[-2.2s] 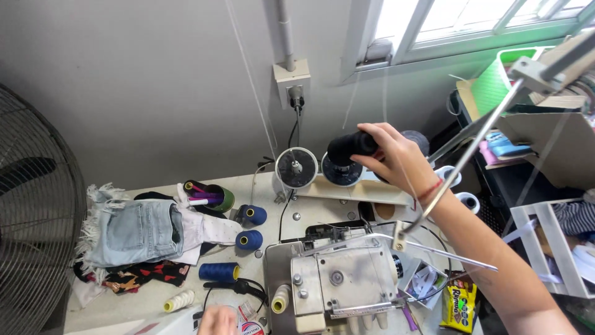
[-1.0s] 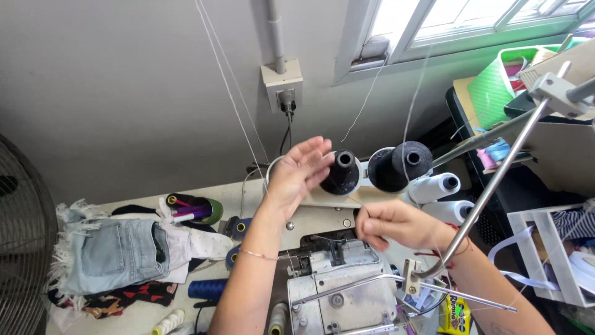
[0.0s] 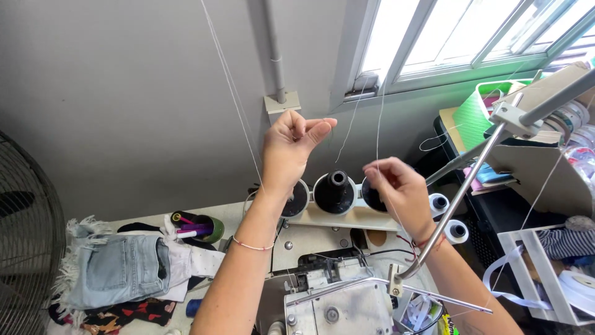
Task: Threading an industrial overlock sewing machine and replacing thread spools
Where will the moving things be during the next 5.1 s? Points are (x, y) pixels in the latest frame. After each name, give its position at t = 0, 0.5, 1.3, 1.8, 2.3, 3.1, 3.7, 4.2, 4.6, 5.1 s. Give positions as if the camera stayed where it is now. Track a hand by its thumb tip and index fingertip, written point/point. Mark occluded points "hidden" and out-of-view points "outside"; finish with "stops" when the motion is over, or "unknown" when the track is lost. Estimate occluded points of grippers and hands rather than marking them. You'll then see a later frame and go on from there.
white thread strand: (350, 128) (350, 128) (350, 128) (350, 128) (335, 133) (346, 93) (355, 128) (361, 135) (369, 130) (386, 132)
left hand: (330, 123)/(303, 136) (326, 109)/(302, 115) (307, 153)/(304, 140) (344, 224)/(385, 193) (368, 231)/(371, 201) (401, 237)/(383, 250) (403, 298)/(389, 297) (410, 280)/(402, 282) (433, 276)/(435, 280) (428, 282)/(417, 284)
right hand: (368, 172)/(365, 167) (367, 196)/(360, 194) (334, 172)/(335, 167) (356, 208)/(351, 214) (364, 207)/(363, 206) outside (473, 317)/(458, 298) (503, 274)/(510, 279) (450, 278)/(435, 288) (472, 200)/(492, 209)

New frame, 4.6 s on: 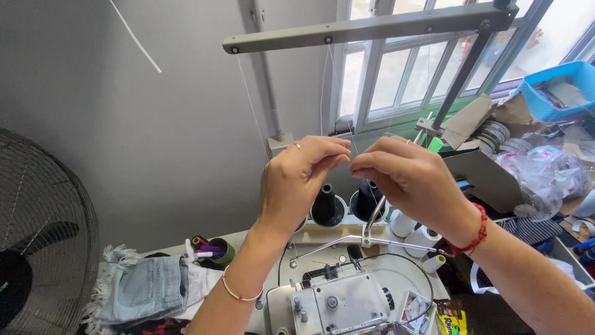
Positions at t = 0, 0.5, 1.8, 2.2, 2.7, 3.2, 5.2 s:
white thread strand: (322, 116) (325, 113) (332, 131) (316, 125) (329, 105) (345, 160) (345, 160)
left hand: (345, 156)/(346, 158) (340, 153)/(340, 162) (353, 171)/(347, 178) (324, 162)/(325, 171) (311, 157)/(326, 162) (199, 254)/(194, 238) (144, 243)/(127, 224)
right hand: (358, 165)/(351, 168) (352, 122)/(351, 116) (383, 181)/(377, 182) (410, 177)/(405, 186) (394, 235)/(375, 237) (416, 236)/(435, 248) outside/(266, 323)

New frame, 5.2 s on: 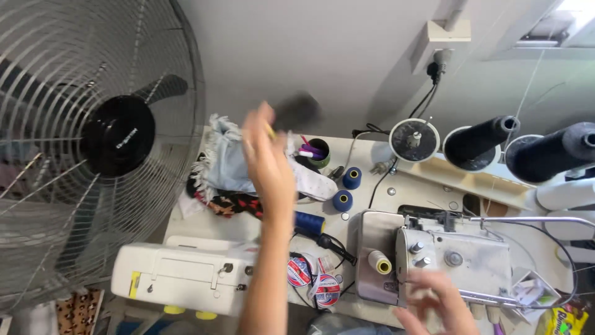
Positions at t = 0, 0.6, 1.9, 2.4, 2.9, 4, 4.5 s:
black thread cone with yellow core: (294, 114) (392, 306) (423, 315) (405, 148) (433, 123) (437, 141) (437, 141)
left hand: (278, 136)/(266, 108) (368, 319)/(368, 322) outside (406, 151)/(411, 161) (439, 133)/(443, 139) (454, 83)/(465, 86) (462, 115)/(484, 117)
right hand: (397, 306)/(405, 276) (407, 321)/(387, 309) outside/(422, 314) outside/(411, 301) (442, 296)/(421, 277) (443, 312)/(417, 291) (487, 286)/(478, 244)

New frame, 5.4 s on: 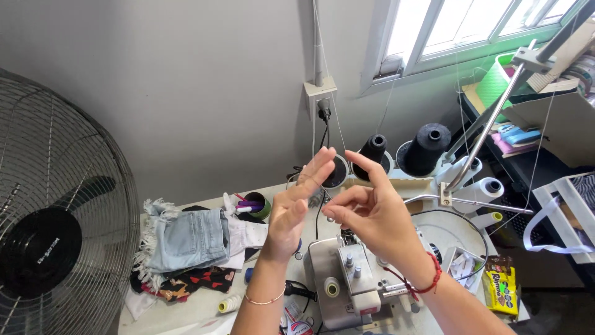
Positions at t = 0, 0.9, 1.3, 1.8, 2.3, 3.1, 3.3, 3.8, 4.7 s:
white thread strand: (314, 116) (316, 127) (319, 129) (317, 125) (315, 94) (311, 104) (312, 104) (322, 106) (321, 104)
left hand: (305, 203)/(332, 167) (320, 198)/(343, 189) (328, 220)/(344, 225) (341, 234)/(333, 220) (331, 190)/(325, 119) (308, 149)/(312, 155) (306, 151)/(311, 153) (331, 159)/(333, 161) (322, 162)/(322, 162)
right hand: (327, 212)/(344, 154) (327, 207)/(326, 181) (331, 199)/(329, 178) (319, 207)/(318, 188) (333, 171)/(331, 153) (353, 128)/(345, 131) (342, 148)/(338, 147) (363, 138)/(346, 148) (337, 161)/(334, 153)

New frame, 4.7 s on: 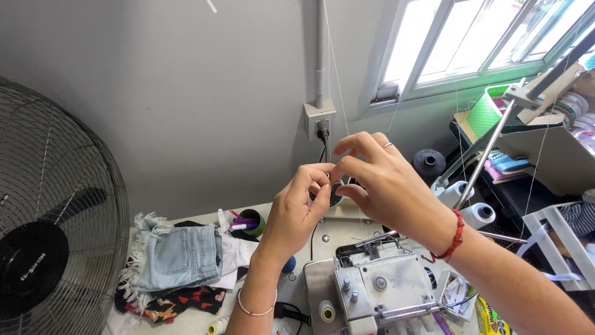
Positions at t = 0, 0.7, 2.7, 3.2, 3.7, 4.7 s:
white thread strand: (325, 130) (319, 137) (340, 121) stops
left hand: (326, 187)/(325, 188) (318, 173)/(321, 175) unknown
right hand: (340, 186)/(338, 179) (374, 164)/(367, 167) (439, 146)/(441, 142) (386, 159)/(387, 153) (379, 158)/(382, 160) (428, 205)/(421, 183)

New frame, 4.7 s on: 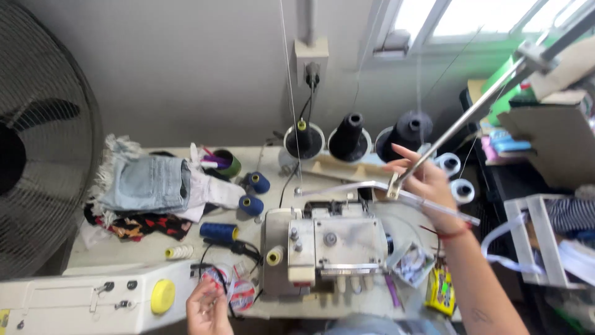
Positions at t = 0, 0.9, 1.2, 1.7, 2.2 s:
left hand: (223, 295)/(213, 288) (292, 322)/(296, 334) outside outside outside
right hand: (395, 171)/(395, 147) outside outside outside outside

